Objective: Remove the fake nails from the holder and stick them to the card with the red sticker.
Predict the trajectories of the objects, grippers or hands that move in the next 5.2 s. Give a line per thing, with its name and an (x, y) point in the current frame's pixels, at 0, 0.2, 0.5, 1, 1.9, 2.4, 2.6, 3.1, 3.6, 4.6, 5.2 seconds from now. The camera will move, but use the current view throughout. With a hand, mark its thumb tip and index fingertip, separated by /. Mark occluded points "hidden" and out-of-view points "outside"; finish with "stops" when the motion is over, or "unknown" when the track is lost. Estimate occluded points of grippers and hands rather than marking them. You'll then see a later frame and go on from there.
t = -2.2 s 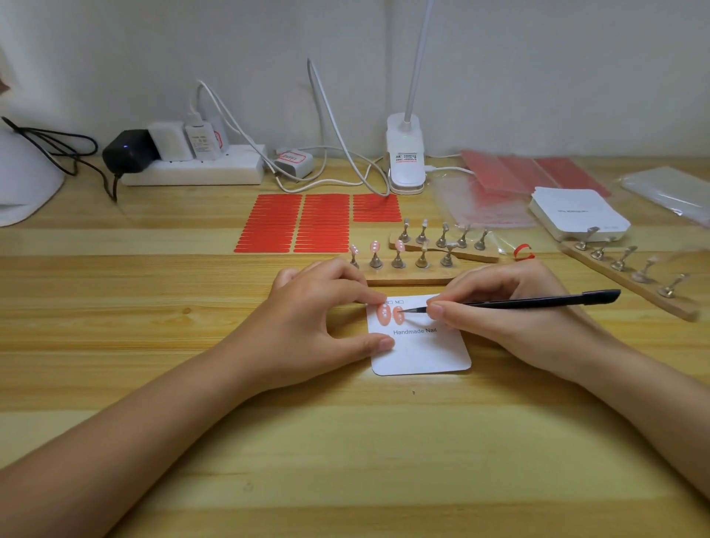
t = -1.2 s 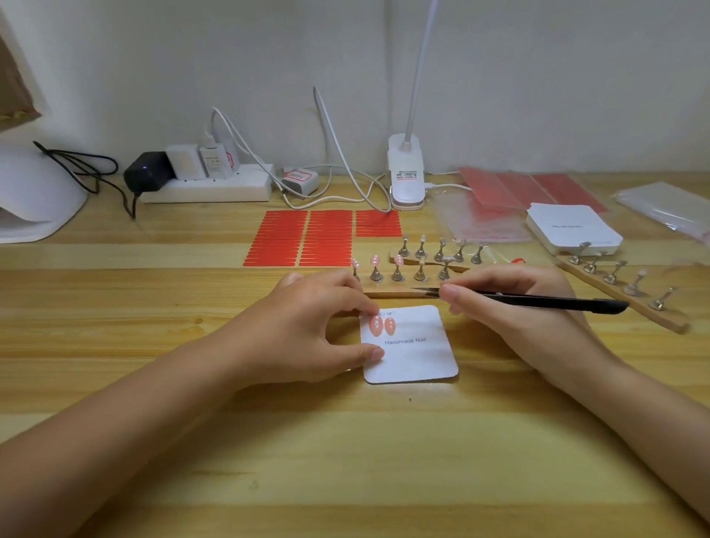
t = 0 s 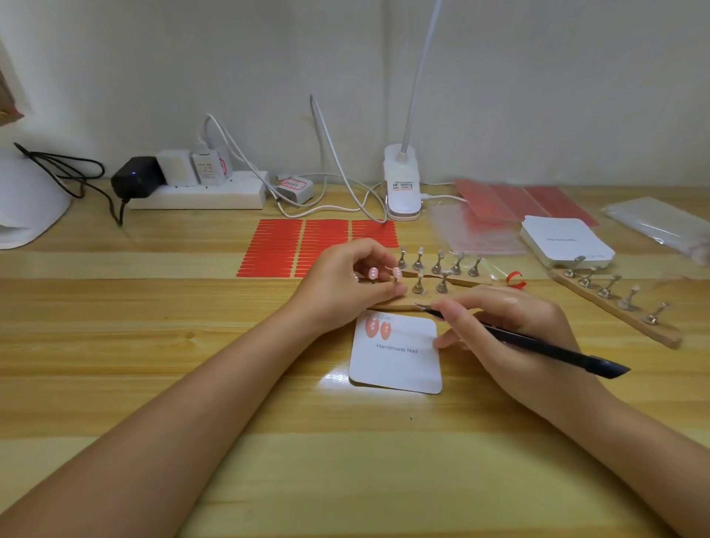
black tweezers: (521, 341) (518, 343) (517, 333) (523, 284) (488, 312) (494, 296) (496, 290) (496, 280) (496, 273) (497, 277) (503, 278)
left hand: (409, 290)/(401, 270) (407, 290)/(399, 280) (407, 287)/(402, 282) (408, 287)/(400, 284) (405, 287)/(400, 284) (408, 288)/(401, 285) (408, 288)/(400, 285) (408, 287)/(400, 285) (407, 288)/(398, 286) (406, 289)/(397, 285) (407, 288)/(402, 284)
right hand: (439, 303)/(427, 312) (433, 310)/(426, 316) (438, 303)/(427, 310) (441, 272)/(442, 245) (416, 287)/(411, 270) (416, 280)/(410, 274) (422, 281)/(418, 279) (424, 270)/(422, 264) (424, 265)/(421, 262) (421, 258)/(419, 265) (430, 259)/(427, 258)

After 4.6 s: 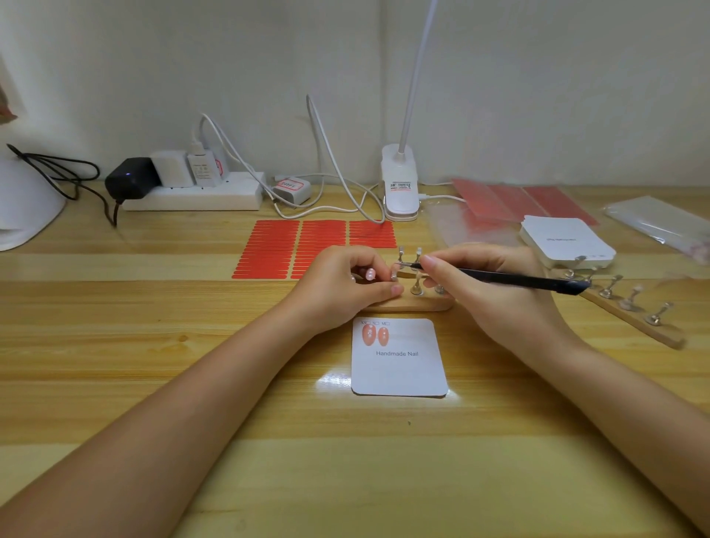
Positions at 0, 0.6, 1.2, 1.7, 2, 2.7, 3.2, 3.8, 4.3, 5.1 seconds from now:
black tweezers: (496, 277) (502, 278) (522, 268) (538, 321) (513, 358) (496, 398) (534, 357) (530, 393) (553, 347) (467, 337)
pink fake nail: (397, 265) (401, 268) (416, 246) (415, 294) (404, 314) (395, 338) (413, 314) (408, 341) stops
left hand: (403, 290)/(394, 286) (404, 289)/(400, 285) (406, 289)/(398, 284) (394, 264)/(388, 241) (386, 332)/(378, 317) (385, 349)/(386, 324) (383, 351)/(389, 322) (383, 352)/(392, 327) (386, 351)/(391, 323) (399, 364)/(396, 331)
right hand: (419, 258)/(417, 265) (428, 259)/(425, 258) (451, 244)/(447, 242) (439, 299)/(442, 313) (429, 322)/(421, 327) (426, 348)/(422, 349) (444, 322)/(434, 320) (441, 346)/(440, 360) (459, 310)/(454, 317) (402, 347)/(425, 320)

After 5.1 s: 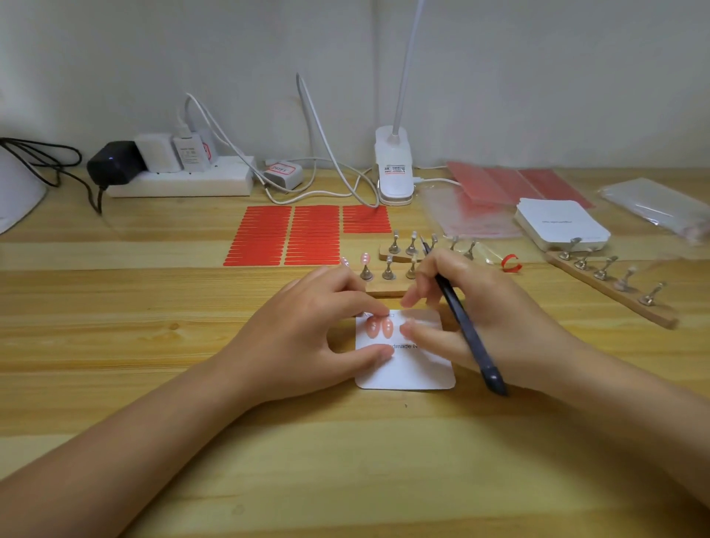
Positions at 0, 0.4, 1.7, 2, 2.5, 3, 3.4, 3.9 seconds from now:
black tweezers: (464, 319) (457, 331) (459, 332) (461, 331) (468, 332) (541, 314) (515, 320) (515, 324)
right hand: (398, 330)/(421, 303) (396, 336)/(416, 318) (390, 336)/(419, 314) (395, 338)/(416, 315) (397, 326)/(413, 308) (447, 306)/(441, 314) (445, 335)/(430, 313) (442, 333)/(426, 318)

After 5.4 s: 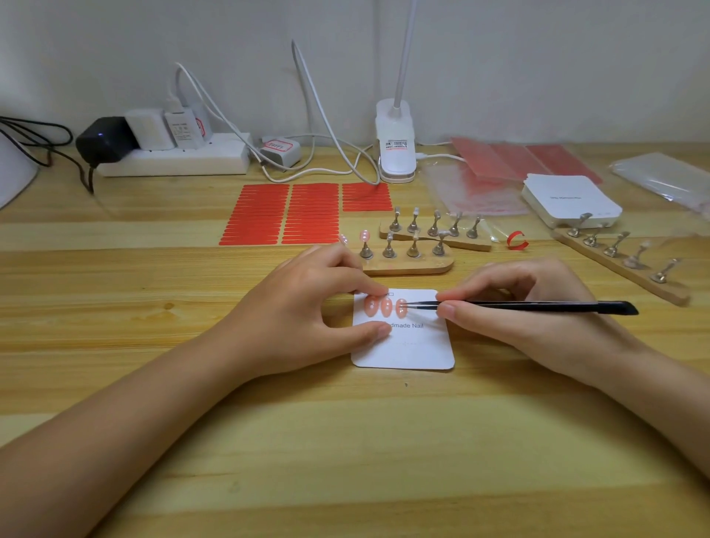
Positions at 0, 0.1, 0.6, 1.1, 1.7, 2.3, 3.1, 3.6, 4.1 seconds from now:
black tweezers: (521, 306) (523, 306) (530, 302) (530, 302) (526, 299) (520, 304) (537, 276) (546, 276) (529, 276)
left hand: (389, 327)/(395, 292) (389, 327)/(395, 292) (394, 329)/(394, 292) (389, 328)/(395, 292) (395, 329)/(396, 292) (395, 329)/(394, 291) (362, 251)/(359, 237) (378, 249)/(373, 217) (374, 245)/(376, 239)
right hand: (433, 312)/(429, 307) (433, 312)/(431, 309) (440, 307)/(441, 309) (438, 307)/(441, 314) (441, 302)/(438, 303) (443, 310)/(431, 306) (477, 280)/(452, 255) (481, 264)/(452, 252) (445, 274)/(445, 245)

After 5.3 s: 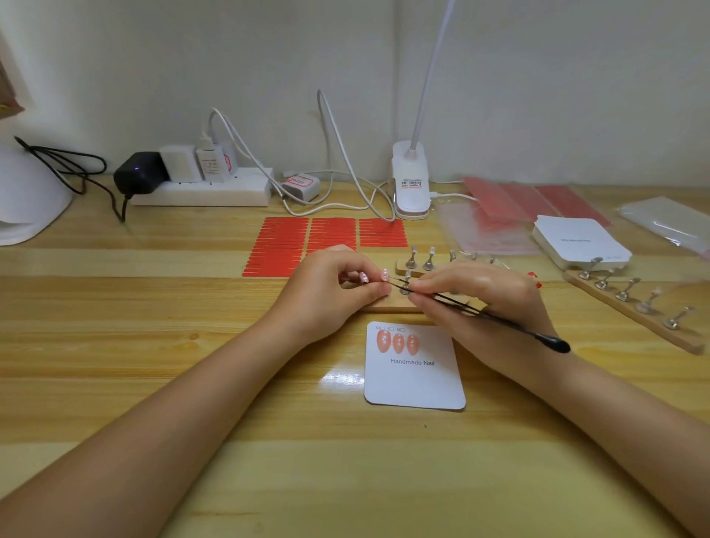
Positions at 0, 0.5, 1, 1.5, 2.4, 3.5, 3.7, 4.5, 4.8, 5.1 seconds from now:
black tweezers: (479, 313) (495, 284) (573, 232) (529, 285) (516, 281) (548, 304) (543, 309) (552, 311) (541, 327) (538, 329)
wooden nail holder with five metal pegs: (406, 301) (406, 301) (408, 300) (332, 242) (344, 258) (397, 299) stops
pink fake nail: (413, 345) (413, 345) (413, 345) (413, 345) (413, 345) (409, 341) (408, 341) (417, 358) (429, 354) (431, 357)
pink fake nail: (385, 275) (395, 276) (405, 277) (415, 278) (428, 266) (444, 332) (440, 343) (450, 341) (435, 363) (434, 367)
left hand: (391, 287)/(395, 283) (391, 287)/(392, 286) (407, 312)/(402, 263) (324, 258)/(306, 214) (338, 273)/(317, 228) (435, 349)/(428, 312) (430, 372)/(424, 327) (431, 400)/(443, 310) (450, 402)/(458, 300) (441, 396)/(449, 304)
right hand: (410, 293)/(408, 282) (422, 267)/(422, 263) (491, 213)/(492, 216) (452, 274)/(460, 274) (447, 271)/(440, 265) (487, 323)/(477, 316) (466, 329)/(465, 324) (484, 331)/(485, 325) (463, 350)/(464, 343) (460, 349)/(464, 354)

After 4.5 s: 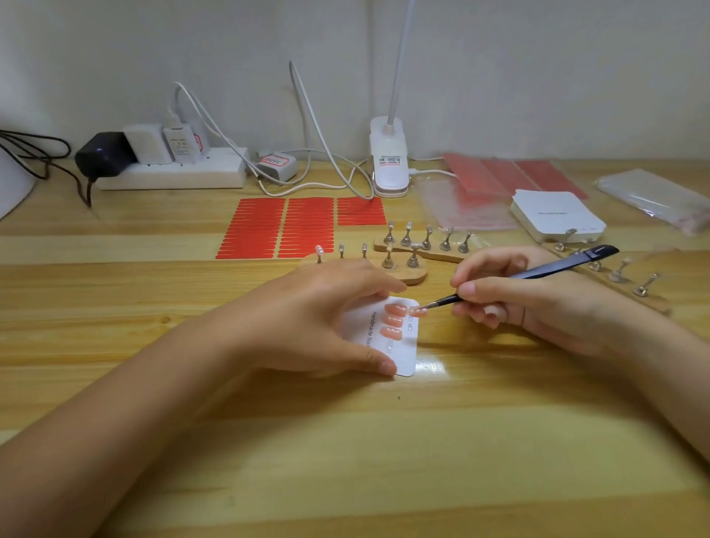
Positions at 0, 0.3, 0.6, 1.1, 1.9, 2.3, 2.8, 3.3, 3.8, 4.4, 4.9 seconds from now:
black tweezers: (519, 278) (508, 294) (506, 297) (505, 299) (542, 265) (531, 279) (473, 317) (470, 324) (464, 326) (527, 281) (519, 301)
white nail display card: (375, 335) (384, 330) (385, 332) (386, 332) (404, 355) (400, 343) (395, 341) (394, 342) (395, 342) (390, 337) (389, 336)
pink fake nail: (390, 333) (401, 327) (403, 330) (403, 330) (403, 330) (391, 321) (387, 320) stops
pink fake nail: (418, 312) (404, 334) (404, 339) (404, 341) (418, 332) (403, 315) stops
left hand: (403, 371)/(417, 285) (421, 372)/(431, 273) (413, 367)/(423, 278) (415, 367)/(423, 278) (423, 319)/(411, 266) (402, 369)/(399, 302) (387, 361)/(395, 296) (386, 363)/(395, 289) (390, 363)/(401, 286) (371, 344)/(391, 288) (372, 342)/(392, 287)
right hand: (454, 302)/(454, 295) (434, 322)/(434, 314) (432, 321)/(434, 325) (431, 326)/(433, 324) (458, 250)/(461, 253) (461, 265)/(451, 262) (399, 321)/(407, 300) (404, 322)/(405, 319) (405, 323)/(397, 315) (473, 255)/(432, 286) (426, 309)/(432, 306)

